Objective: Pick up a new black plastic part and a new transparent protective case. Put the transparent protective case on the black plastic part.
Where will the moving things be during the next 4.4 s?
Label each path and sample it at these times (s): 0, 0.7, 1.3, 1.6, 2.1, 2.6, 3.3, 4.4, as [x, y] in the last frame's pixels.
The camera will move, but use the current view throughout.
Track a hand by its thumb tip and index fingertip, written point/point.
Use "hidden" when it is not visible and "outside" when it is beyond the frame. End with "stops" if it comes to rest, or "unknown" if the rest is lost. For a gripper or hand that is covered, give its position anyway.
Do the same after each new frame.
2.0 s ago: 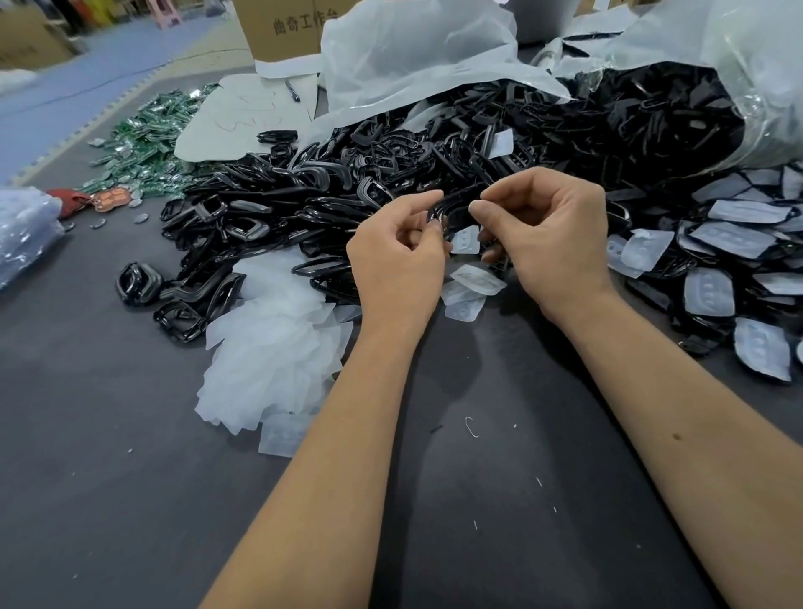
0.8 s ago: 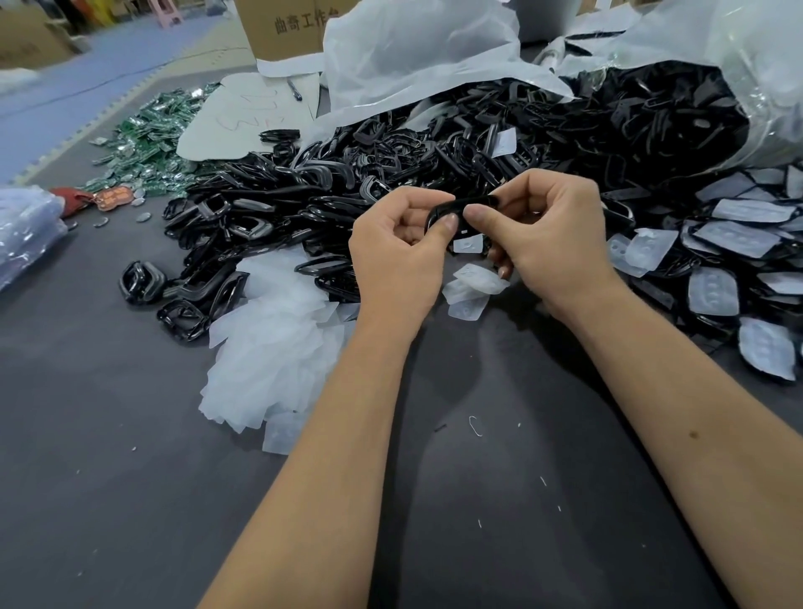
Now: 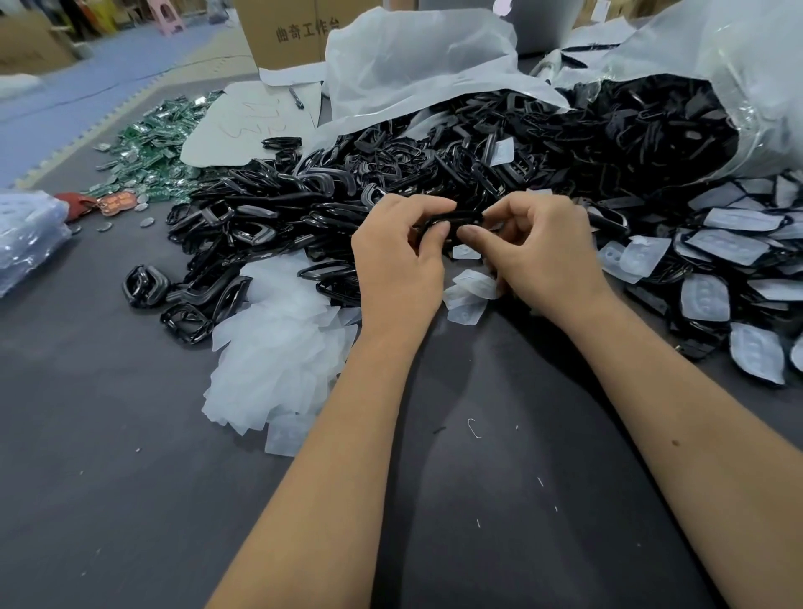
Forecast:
black plastic key fob shell: [452, 224] [431, 215] [389, 206] [413, 208] [434, 223] [444, 224] [460, 226] [462, 227]
translucent protective cover: [479, 284] [469, 206] [484, 220] [471, 223] [485, 209] [459, 221] [460, 227] [463, 228]
translucent protective cover: [459, 295] [494, 233] [463, 277] stops
left hand: [437, 228]/[448, 204] [426, 222]/[439, 193] [375, 212]/[375, 184] [400, 213]/[404, 187] [440, 224]/[450, 200] [448, 226]/[443, 210] [426, 231]/[451, 213] [451, 224]/[451, 215]
right hand: [459, 226]/[480, 234] [478, 199]/[487, 199] [467, 220]/[477, 224] [477, 238]/[476, 201] [484, 207]/[485, 193] [465, 218]/[475, 213] [471, 215]/[495, 213] [469, 209]/[492, 217]

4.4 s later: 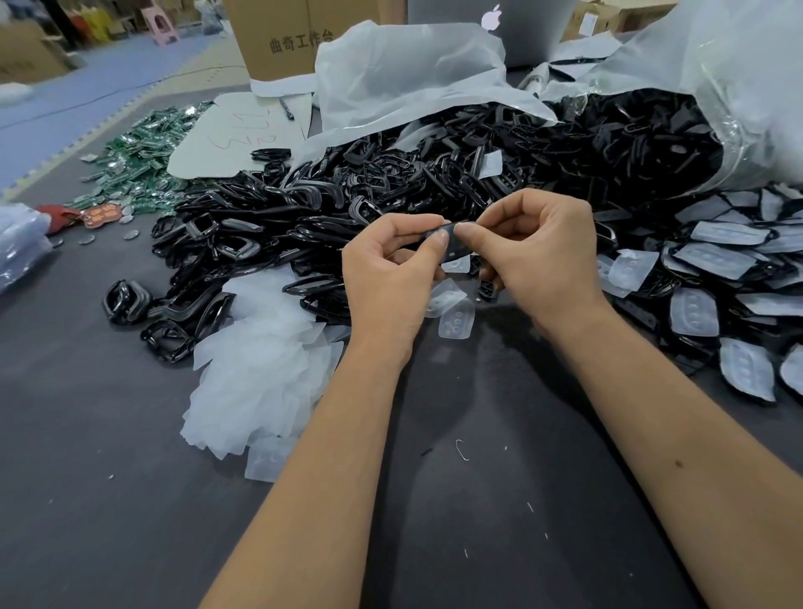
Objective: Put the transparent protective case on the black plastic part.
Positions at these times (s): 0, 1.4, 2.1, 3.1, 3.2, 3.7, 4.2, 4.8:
black plastic key fob shell: [449, 241] [451, 234] [450, 224] [454, 232] [456, 230] [454, 232] stops
translucent protective cover: [450, 242] [451, 236] [450, 223] [454, 232] [456, 230] [454, 233] stops
right hand: [456, 223]/[479, 231] [466, 227]/[471, 227] [463, 220]/[469, 224] [467, 215]/[483, 218] [466, 216]/[489, 216] [465, 217]/[497, 216] [457, 223]/[469, 228] [472, 222]/[468, 234]

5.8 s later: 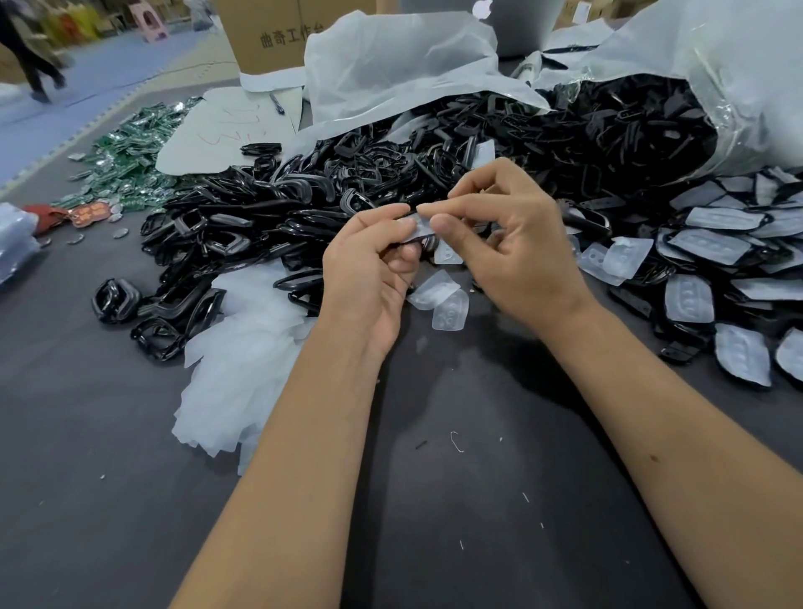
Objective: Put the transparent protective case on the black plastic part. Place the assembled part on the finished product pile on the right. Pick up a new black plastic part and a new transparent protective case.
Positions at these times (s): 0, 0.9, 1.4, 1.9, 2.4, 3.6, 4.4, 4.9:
black plastic key fob shell: [419, 226] [421, 214] [418, 209] [436, 228] [429, 229] [432, 228] [436, 232] [437, 237]
translucent protective cover: [419, 227] hidden hidden [440, 227] [442, 218] [434, 226] [436, 232] [438, 237]
left hand: [410, 234]/[407, 218] [406, 203]/[409, 214] [399, 200]/[407, 213] [425, 231]/[418, 224] [426, 224]/[397, 222] [418, 225]/[401, 208] [427, 233]/[427, 221] [427, 237]/[430, 227]
right hand: [434, 223]/[427, 209] [442, 225]/[431, 209] [438, 230]/[439, 211] [478, 226]/[454, 204] [460, 210]/[460, 208] [455, 211]/[450, 213] [452, 221]/[444, 212] [459, 220]/[446, 216]

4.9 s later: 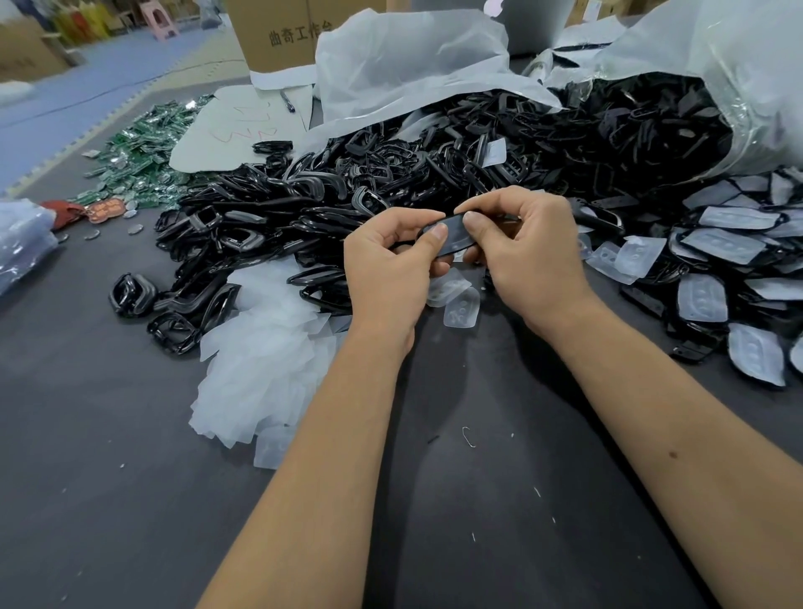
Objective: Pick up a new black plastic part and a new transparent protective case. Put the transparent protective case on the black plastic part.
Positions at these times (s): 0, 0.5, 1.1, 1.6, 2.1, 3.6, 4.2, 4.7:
black plastic key fob shell: [449, 235] [446, 234] [446, 234] [439, 229] [432, 230] [455, 227] stops
translucent protective cover: [450, 235] [446, 234] [447, 234] [441, 228] [432, 229] [455, 227] stops
left hand: [439, 235]/[442, 225] [436, 234]/[439, 222] [434, 235]/[436, 225] [428, 230]/[430, 218] [419, 228]/[423, 217] [451, 229]/[447, 228] [448, 231]/[447, 227] [439, 230]/[441, 223]
right hand: [471, 218]/[459, 215] [452, 222]/[454, 216] [473, 216]/[458, 214] [478, 220]/[457, 192] [461, 230]/[438, 212] [476, 210]/[478, 212] [477, 211]/[497, 196] [469, 214]/[470, 229]

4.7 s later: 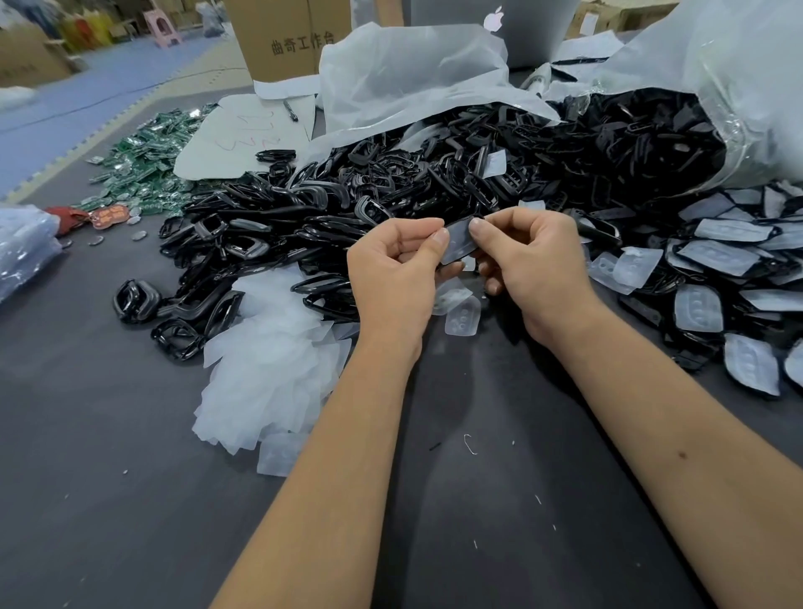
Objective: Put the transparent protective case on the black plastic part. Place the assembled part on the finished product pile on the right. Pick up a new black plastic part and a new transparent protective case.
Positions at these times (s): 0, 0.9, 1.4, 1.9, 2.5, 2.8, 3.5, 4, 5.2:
black plastic key fob shell: [458, 240] [452, 257] [457, 254] [632, 234] [709, 247] [747, 253] stops
translucent protective cover: [458, 240] [452, 258] [456, 254] [632, 233] [709, 245] [747, 251] stops
black plastic key fob shell: hidden hidden hidden hidden hidden hidden [383, 226] [421, 242] [415, 221]
small black button insert: hidden hidden hidden hidden hidden hidden [489, 223] [473, 232] [483, 220]
left hand: [441, 239]/[443, 233] [445, 259]/[442, 245] [441, 252]/[426, 241] [624, 224]/[593, 213] [626, 231]/[616, 234] [475, 253]/[463, 242] [394, 260]/[403, 226] [425, 251]/[419, 239] [414, 208]/[409, 227]
right hand: [471, 224]/[472, 239] [463, 239]/[468, 238] [451, 277]/[461, 236] [615, 247]/[638, 216] [662, 224]/[666, 198] [524, 255]/[512, 243] [488, 227]/[488, 214] [473, 234]/[474, 232] [480, 233]/[481, 207]

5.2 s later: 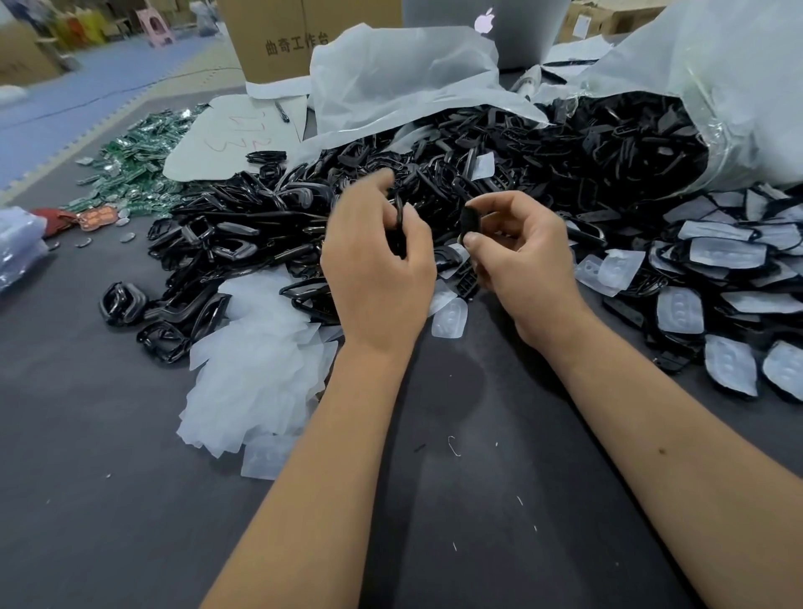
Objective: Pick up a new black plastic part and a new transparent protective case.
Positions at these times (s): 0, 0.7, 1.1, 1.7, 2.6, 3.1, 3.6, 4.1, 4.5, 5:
black plastic key fob shell: [400, 224] [428, 240] [428, 237] [424, 238] [438, 246] [440, 246] [440, 237] [441, 238] [451, 236] [383, 217]
small black button insert: [469, 222] [469, 221] [470, 221] [445, 229] [441, 245] [441, 245] [442, 236] [440, 238] [449, 236] [386, 216]
left hand: [399, 211]/[394, 229] [409, 235]/[415, 227] [401, 236]/[400, 215] [398, 227]/[405, 230] [407, 238]/[431, 232] [419, 234]/[429, 234] [429, 242]/[430, 229] [412, 228]/[422, 234] [423, 228]/[433, 233] [374, 230]/[369, 222]
right hand: [467, 236]/[468, 210] [470, 233]/[466, 212] [471, 232]/[475, 214] [458, 228]/[459, 224] [452, 229]/[452, 231] [446, 235]/[458, 239] [446, 232]/[464, 242] [442, 240]/[453, 250] [450, 238]/[461, 248] [445, 263]/[448, 244]

